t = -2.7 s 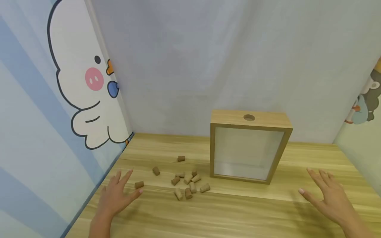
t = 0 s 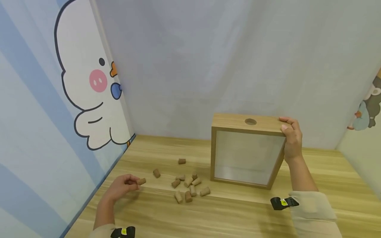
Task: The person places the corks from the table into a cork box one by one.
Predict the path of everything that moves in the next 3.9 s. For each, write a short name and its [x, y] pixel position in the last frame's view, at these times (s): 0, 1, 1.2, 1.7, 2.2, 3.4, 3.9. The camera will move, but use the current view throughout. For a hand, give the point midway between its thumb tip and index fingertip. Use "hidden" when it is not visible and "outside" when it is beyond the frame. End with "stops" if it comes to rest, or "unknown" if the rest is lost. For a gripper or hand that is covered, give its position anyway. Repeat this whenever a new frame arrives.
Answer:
brown cork: [142, 181] [151, 173] [158, 171] [168, 165] [184, 156] [224, 112] [249, 108]
left hand: [142, 180] [153, 171] [157, 168] [167, 161] [184, 154] [221, 112] [246, 108]

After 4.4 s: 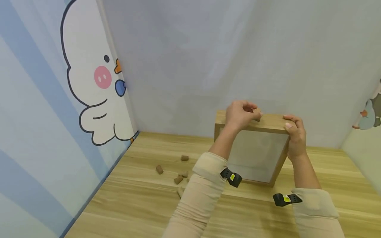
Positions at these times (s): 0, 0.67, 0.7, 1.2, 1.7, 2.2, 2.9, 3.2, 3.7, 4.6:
brown cork: [259, 113] [239, 169] stops
darker brown cork: [178, 179] [178, 179] [178, 179] [178, 179] [178, 179] [178, 179] [178, 179] [177, 181] [176, 174] [200, 149]
left hand: [253, 112] [246, 131] [245, 133] [228, 156] [210, 172] [190, 177] [178, 180] [175, 177] [176, 172] [197, 148]

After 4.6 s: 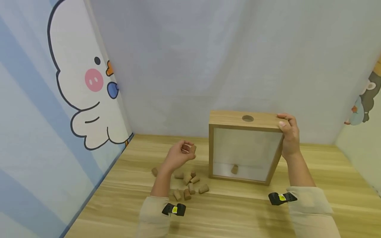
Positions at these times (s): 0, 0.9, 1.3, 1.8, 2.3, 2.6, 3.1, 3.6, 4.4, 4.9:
darker brown cork: [193, 150] [211, 110] [240, 107] [250, 111] [238, 170] stops
left hand: [192, 148] [210, 111] [235, 108] [244, 112] [241, 115] [229, 129] [216, 155] [199, 165] [181, 166] [179, 169]

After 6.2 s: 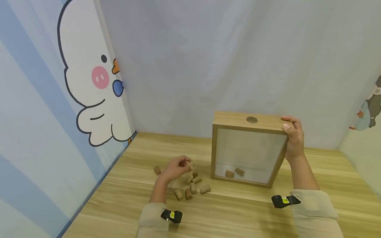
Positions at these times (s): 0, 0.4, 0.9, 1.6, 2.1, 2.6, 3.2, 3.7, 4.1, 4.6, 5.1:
light tan cork: [192, 166] [196, 152] [200, 131] [216, 106] [246, 105] [250, 112] [248, 167] stops
left hand: [190, 162] [195, 150] [198, 130] [216, 109] [242, 109] [247, 113] [247, 128] [241, 154] [228, 166] [213, 175] [208, 181]

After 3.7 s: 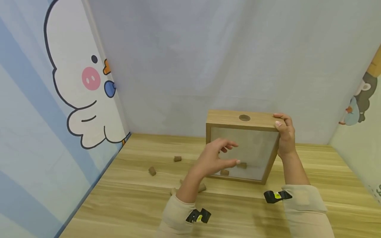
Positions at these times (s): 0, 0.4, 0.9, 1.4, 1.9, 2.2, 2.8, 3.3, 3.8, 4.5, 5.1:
light tan cork: [202, 188] [202, 188] [202, 188] [202, 188] [202, 187] [203, 184] [215, 173] [226, 151] [237, 126] [243, 108] [245, 112]
left hand: [234, 152] [222, 165] [207, 174] [203, 180] [200, 184] [200, 180] [211, 169] [222, 149] [233, 127] [240, 110] [242, 113]

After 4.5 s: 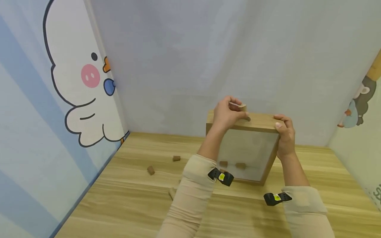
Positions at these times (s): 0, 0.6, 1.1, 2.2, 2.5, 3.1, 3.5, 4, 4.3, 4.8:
light tan cork: [243, 109] [245, 113] hidden [213, 170] stops
left hand: [240, 111] [242, 114] [243, 119] [214, 152] [204, 160] [194, 166] [190, 167] [187, 168] [187, 167] [186, 165]

